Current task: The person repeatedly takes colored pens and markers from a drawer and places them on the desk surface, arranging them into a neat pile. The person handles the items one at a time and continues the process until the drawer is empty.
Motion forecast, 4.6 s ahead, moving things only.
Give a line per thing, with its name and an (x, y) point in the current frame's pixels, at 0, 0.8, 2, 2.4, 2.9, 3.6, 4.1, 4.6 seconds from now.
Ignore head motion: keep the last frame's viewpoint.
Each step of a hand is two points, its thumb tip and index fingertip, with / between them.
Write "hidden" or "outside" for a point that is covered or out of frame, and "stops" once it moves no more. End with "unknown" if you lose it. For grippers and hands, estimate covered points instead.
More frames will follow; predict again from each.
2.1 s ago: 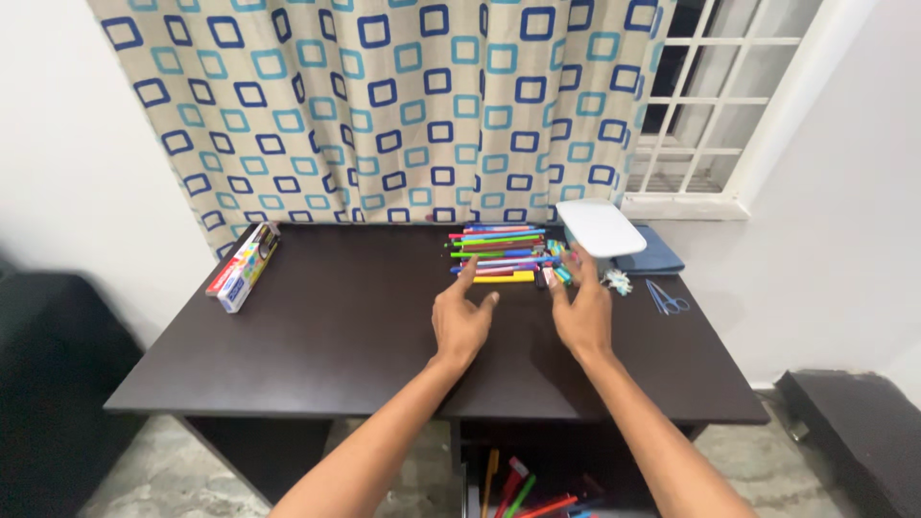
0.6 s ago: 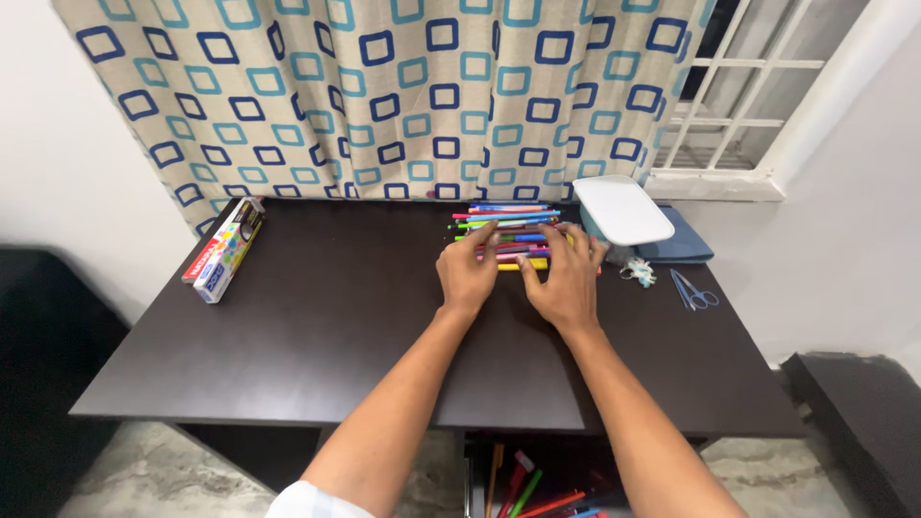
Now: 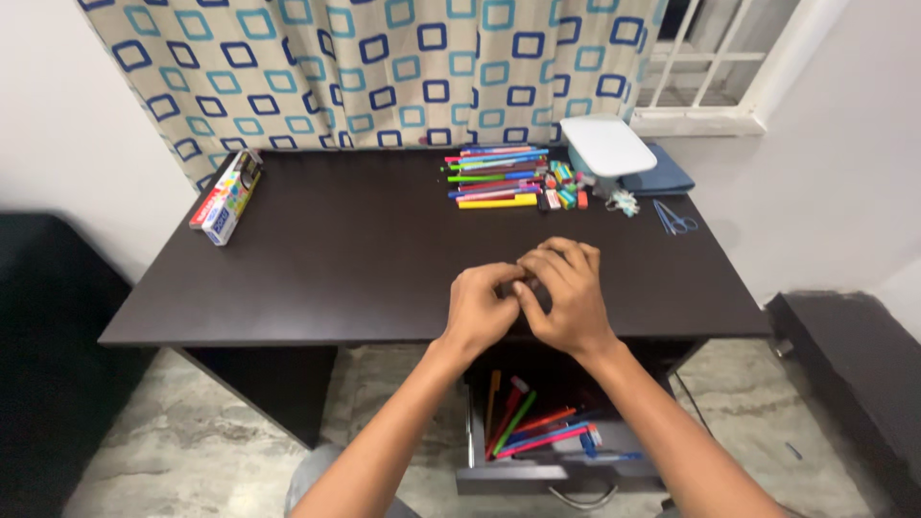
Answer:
small pink and white eraser: hidden hidden hidden (558, 369) (548, 283) (561, 184) hidden hidden
left hand: (516, 287)/(527, 271) (532, 402)/(530, 385) (517, 398)/(522, 377) (548, 369)/(547, 362) (547, 287)/(539, 274) (492, 203)/(491, 199) (498, 199)/(498, 195) (523, 225)/(522, 215)
right hand: (519, 285)/(523, 263) (614, 413)/(607, 394) (545, 393)/(532, 380) (564, 372)/(559, 358) (557, 287)/(556, 271) (560, 188)/(563, 178) (549, 173)/(552, 168) (539, 209)/(540, 203)

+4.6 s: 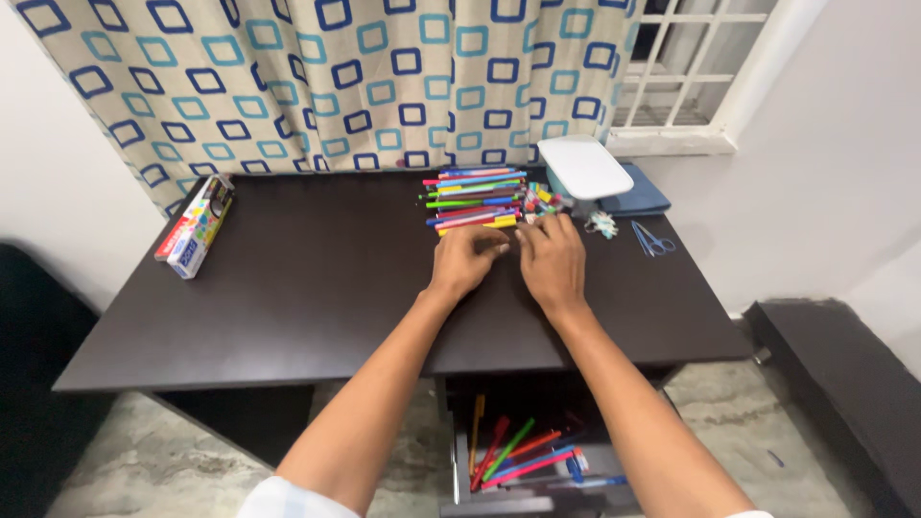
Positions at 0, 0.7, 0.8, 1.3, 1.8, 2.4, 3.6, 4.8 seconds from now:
small red cap: hidden hidden hidden hidden hidden (562, 346) (480, 195) (469, 206)
left hand: (503, 248)/(502, 238) (547, 441)/(550, 428) (527, 442)/(528, 426) (536, 427)/(537, 414) (543, 415)/(545, 404) (549, 347)/(547, 339) (463, 197)/(464, 188) (528, 326)/(534, 317)
right hand: (519, 233)/(520, 226) (577, 418)/(574, 410) (590, 431)/(583, 422) (584, 412)/(578, 405) (575, 412)/(570, 408) (579, 351)/(577, 339) (483, 229)/(504, 175) (515, 330)/(523, 309)

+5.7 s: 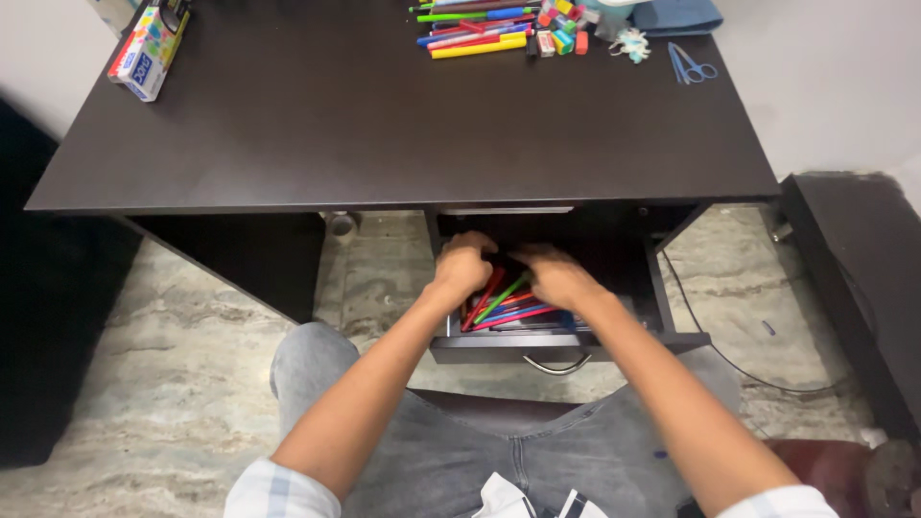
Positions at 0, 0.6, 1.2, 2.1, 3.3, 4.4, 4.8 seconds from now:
orange pen: (468, 291) (469, 296) (496, 296) (533, 297) (527, 101) (489, 13) (488, 18)
left hand: (481, 263)/(491, 249) (477, 265)/(483, 261) (508, 283)/(506, 272) (508, 293)/(510, 287) (481, 90)/(476, 80) (446, 24)/outside (481, 18)/(473, 6)
right hand: (528, 277)/(512, 255) (490, 279)/(489, 271) (521, 279)/(518, 271) (551, 299)/(541, 283) (579, 105)/(584, 86) (510, 56)/outside (505, 64)/outside

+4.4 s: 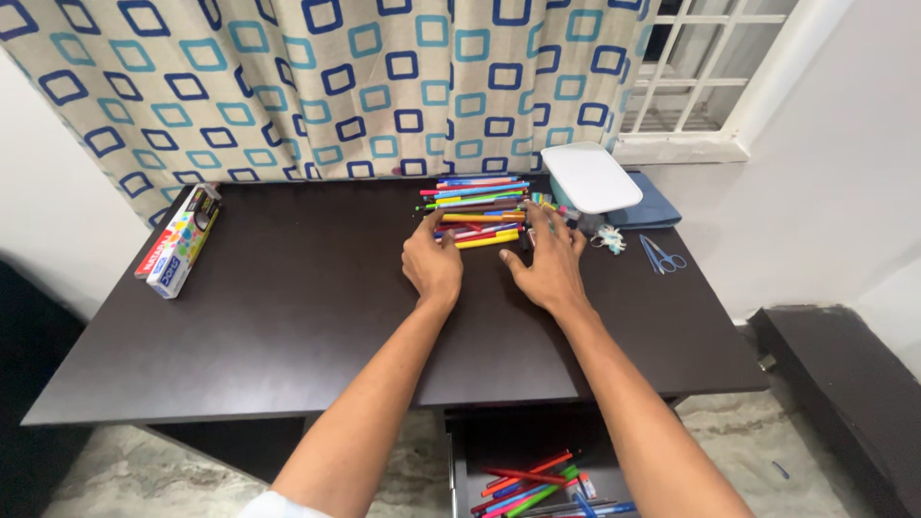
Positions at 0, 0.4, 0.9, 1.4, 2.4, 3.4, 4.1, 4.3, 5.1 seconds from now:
light blue pen with blue cap: (597, 511) (597, 511) (597, 511) (597, 511) hidden (567, 479) (554, 446) (568, 432) (492, 232)
left hand: (449, 233)/(438, 210) (481, 234)/(473, 225) (521, 333)/(519, 326) (528, 499)/(532, 469) outside/(544, 447) (545, 497)/(546, 475) (517, 451)/(517, 444) (522, 439)/(523, 434) (460, 252)/(441, 230)
right hand: (505, 257)/(529, 205) (502, 269)/(520, 223) (516, 360)/(526, 332) (580, 473)/(589, 456) (597, 514)/(581, 436) (593, 473)/(587, 457) (593, 448)/(598, 439) (619, 431)/(616, 418) (516, 262)/(548, 222)

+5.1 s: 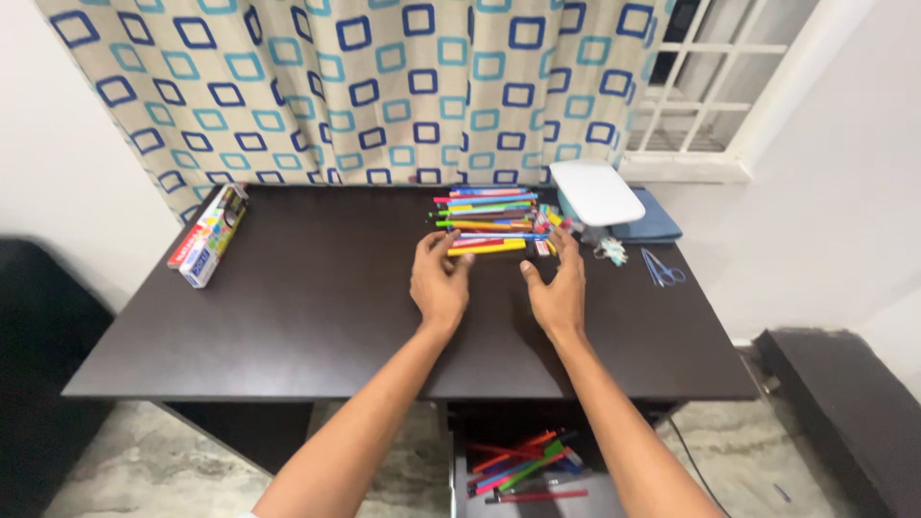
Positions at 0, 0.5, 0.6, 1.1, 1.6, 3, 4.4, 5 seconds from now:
red pen: (507, 450) (507, 450) (507, 450) (507, 450) (507, 450) (522, 451) (547, 449) (527, 341)
left hand: (471, 255)/(454, 233) (499, 266)/(449, 221) (498, 264)/(449, 221) (481, 258)/(446, 223) (481, 259)/(445, 224) (516, 480)/(521, 458) (528, 477)/(515, 467) (489, 370)/(479, 354)
right hand: (525, 267)/(557, 229) (501, 250)/(542, 205) (499, 254)/(540, 207) (500, 263)/(520, 226) (494, 273)/(502, 245) (591, 479)/(581, 465) (600, 488)/(597, 477) (589, 373)/(589, 358)

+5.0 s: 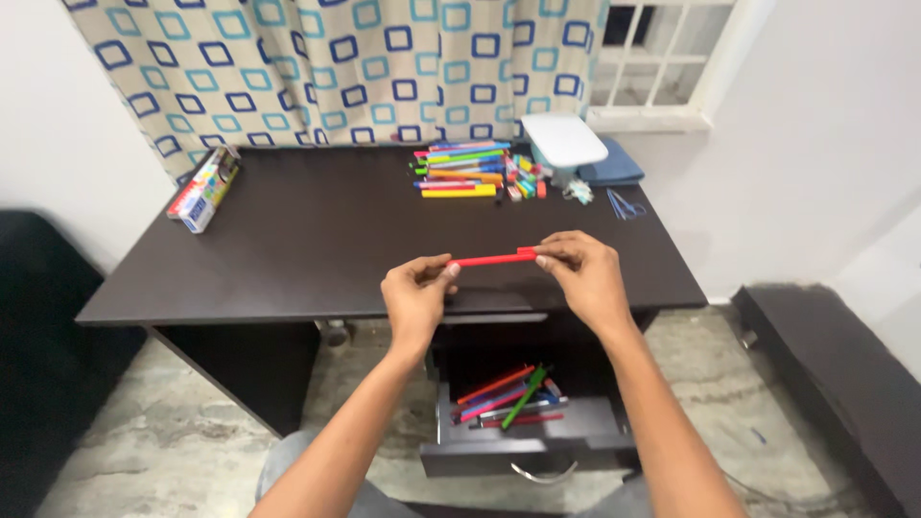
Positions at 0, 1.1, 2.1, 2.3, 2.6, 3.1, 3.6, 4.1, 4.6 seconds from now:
red pen: (495, 259) (471, 162) (469, 173) stops
green pen: (525, 397) (525, 397) (525, 397) (525, 397) (525, 397) (525, 397) (526, 390) (530, 375) (534, 364)
left hand: (454, 264)/(446, 254) (466, 197)/(423, 152) (475, 197)/(469, 177) (489, 225)/(490, 213) (516, 331)/(524, 322) (506, 402)/(502, 379) (513, 420)/(500, 396) (504, 384)/(504, 373) (498, 364)/(499, 352)
right hand: (539, 259)/(539, 248) (476, 191)/(513, 145) (468, 207)/(486, 170) (471, 230)/(482, 205) (495, 325)/(514, 310) (569, 389)/(568, 372) (545, 371)/(532, 358) (559, 367)/(546, 354) (557, 365)/(550, 351)

